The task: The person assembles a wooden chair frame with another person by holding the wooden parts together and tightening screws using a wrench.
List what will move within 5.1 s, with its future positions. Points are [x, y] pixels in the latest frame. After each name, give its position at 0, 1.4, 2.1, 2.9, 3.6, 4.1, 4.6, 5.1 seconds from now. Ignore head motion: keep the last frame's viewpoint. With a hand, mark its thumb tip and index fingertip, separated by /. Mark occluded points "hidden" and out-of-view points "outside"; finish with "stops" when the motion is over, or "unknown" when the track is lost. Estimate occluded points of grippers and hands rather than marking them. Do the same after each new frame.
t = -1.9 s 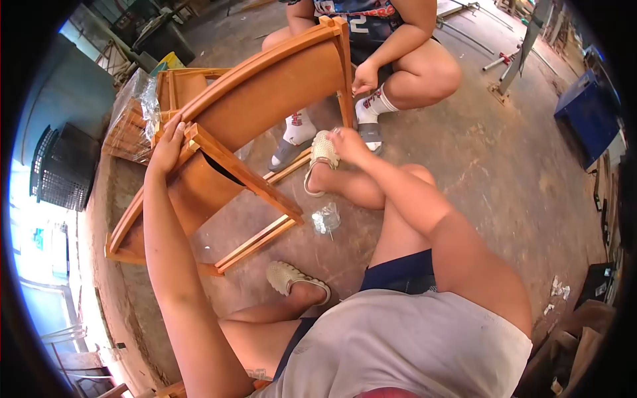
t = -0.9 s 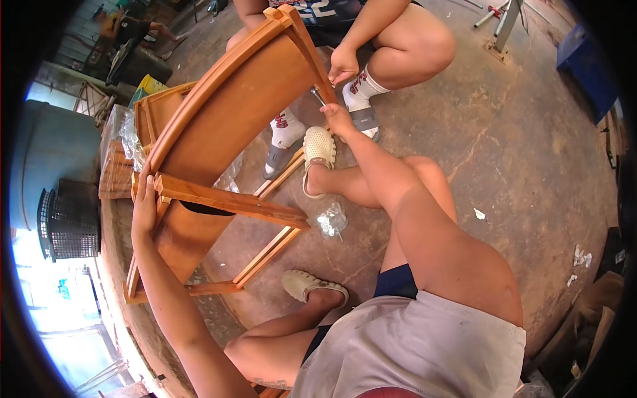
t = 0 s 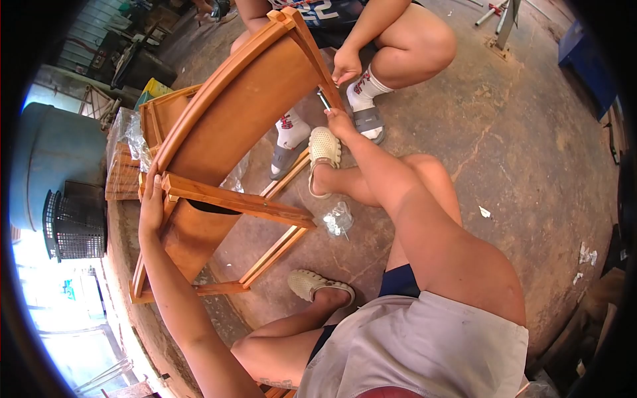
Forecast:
wooden chair frame with tan padded panel: [196, 237] [192, 239] [196, 239] [193, 229] [183, 240] [180, 274] [168, 330] [155, 324]
small silver wrench: [324, 101] [325, 99] [325, 98] [324, 97] [328, 101] [322, 196] [347, 232] [325, 250]
left hand: [156, 175]/[156, 163] [156, 177]/[156, 164] [157, 180]/[158, 167] [157, 179]/[158, 167] [153, 181]/[151, 171] [169, 252]/[152, 242] [142, 314]/[128, 308] [128, 316]/[121, 315]
right hand: [327, 111]/[325, 112] [329, 109]/[328, 104] [295, 78]/[297, 80] [326, 101]/[322, 101] [343, 128]/[343, 125] [317, 203]/[311, 204] [338, 238]/[334, 238] [319, 258]/[313, 256]

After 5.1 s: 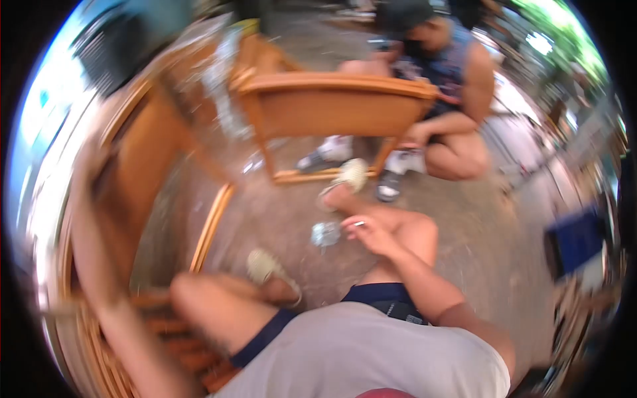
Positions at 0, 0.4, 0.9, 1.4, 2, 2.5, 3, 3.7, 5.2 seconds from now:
wooden chair frame with tan padded panel: [141, 174] [152, 183] [140, 180] [137, 213] [162, 175] stops
small silver wrench: [358, 225] [365, 226] [368, 232] [466, 251] [378, 228] [402, 192] [381, 169] [381, 149] [383, 150]
left hand: [126, 140]/[113, 134] [268, 210]/[257, 194] [225, 203]/[214, 187] [142, 163]/[130, 145] [329, 205]/[327, 192] [397, 175]/[393, 175] [354, 83]/[354, 65] [331, 77]/[331, 65] [331, 74]/[334, 65]
right hand: [351, 227]/[344, 225] [359, 227]/[353, 226] [361, 233]/[354, 233] [457, 255]/[447, 249] [374, 231]/[370, 233] [412, 205]/[409, 192] [381, 177]/[379, 180] [380, 157]/[378, 159] [380, 156]/[377, 156]

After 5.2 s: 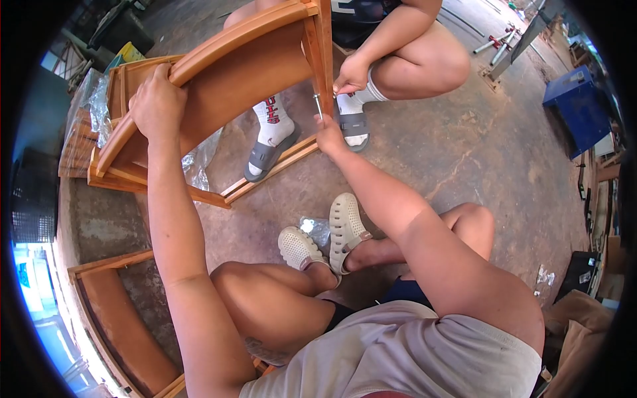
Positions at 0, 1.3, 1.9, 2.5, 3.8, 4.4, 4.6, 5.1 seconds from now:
wooden chair frame with tan padded panel: [229, 88] [233, 89] [222, 90] [221, 80] [232, 91] [236, 97] [234, 96] [235, 104]
small silver wrench: [320, 107] hidden hidden [314, 93] [320, 113] [342, 168] [350, 190] [357, 197]
left hand: [174, 81]/[168, 67] [170, 87]/[168, 73] [178, 85]/[169, 70] [177, 86]/[170, 72] [173, 92]/[171, 76] [187, 92]/[170, 75] [189, 94]/[172, 73] [188, 98]/[170, 74]
right hand: [320, 118]/[316, 118] [309, 98]/[310, 98] [286, 75]/[291, 66] [283, 64]/[289, 57] [333, 145]/[333, 142] [322, 195]/[322, 191] [340, 193]/[339, 190] [347, 199]/[346, 197]

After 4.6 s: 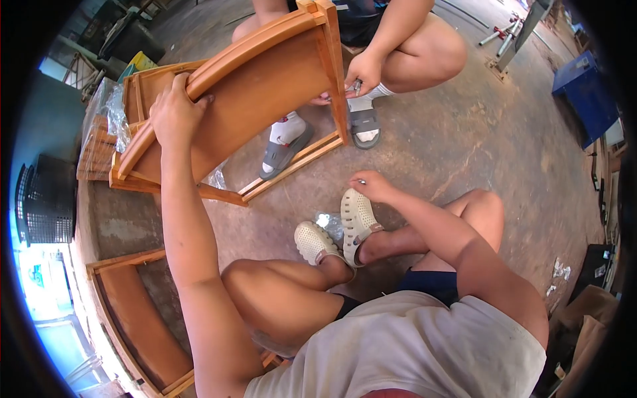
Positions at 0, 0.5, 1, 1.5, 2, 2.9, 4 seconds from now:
wooden chair frame with tan padded panel: [247, 98] [247, 108] [251, 106] [253, 105] [266, 95] [270, 106] [272, 131]
small silver wrench: [361, 182] [368, 189] [368, 191] [371, 186] [354, 106] [361, 100] [366, 119]
left hand: [204, 96]/[187, 77] [203, 99]/[185, 78] [204, 97]/[187, 76] [205, 99]/[188, 78] [204, 96]/[190, 79] [205, 97]/[189, 80] [191, 137]/[175, 123]
right hand: [351, 185]/[351, 183] [359, 191]/[358, 190] [358, 193]/[359, 191] [362, 187]/[363, 186] [343, 108]/[351, 94] [350, 99]/[347, 95] [358, 129]/[357, 110]

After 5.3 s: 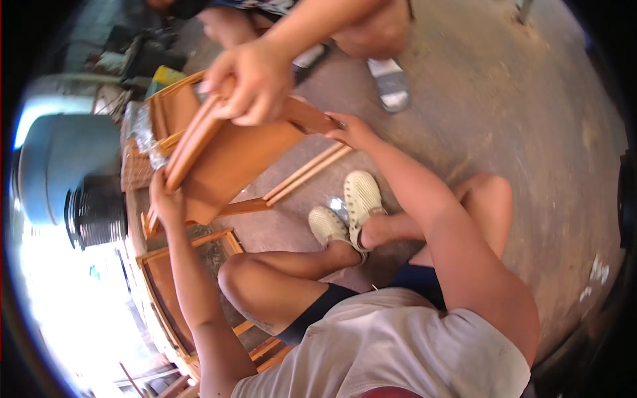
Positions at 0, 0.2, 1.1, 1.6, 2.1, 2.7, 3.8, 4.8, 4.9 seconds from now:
wooden chair frame with tan padded panel: [237, 161] [226, 158] [217, 148] [205, 163] [201, 163] [187, 175] stops
small silver wrench: [338, 123] [336, 123] [336, 120] [340, 124] [357, 142] [375, 162] [382, 167] [373, 186] [363, 171]
left hand: [172, 187]/[165, 169] [173, 178]/[164, 164] [270, 139]/[262, 116] [247, 139]/[235, 116] [181, 155]/[198, 120] [183, 152]/[192, 123] stops
right hand: [328, 137]/[327, 114] [325, 132]/[326, 111] [322, 128]/[327, 115] [323, 130]/[327, 118] [330, 128]/[329, 116] [352, 141]/[348, 138] [376, 162]/[382, 169] [371, 197]/[377, 203] [364, 184]/[370, 188]

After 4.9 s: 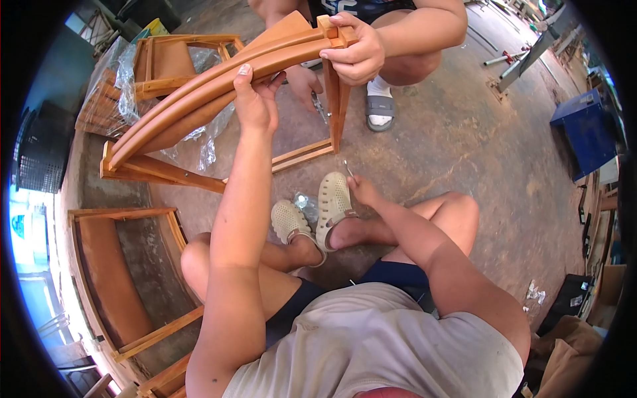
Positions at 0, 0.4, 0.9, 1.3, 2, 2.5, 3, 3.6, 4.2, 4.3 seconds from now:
small silver wrench: [349, 171] [339, 143] [334, 132] [333, 131] [334, 131] [334, 133] [335, 132] [335, 135] [341, 137] [341, 135]
right hand: [349, 183]/[351, 189] [340, 159]/[337, 161] [336, 146]/[334, 144] [335, 143]/[333, 142] [336, 143]/[333, 141] [338, 143]/[334, 138] [339, 143]/[336, 138] [340, 148]/[338, 141] [347, 152]/[345, 140] [346, 151]/[344, 138]

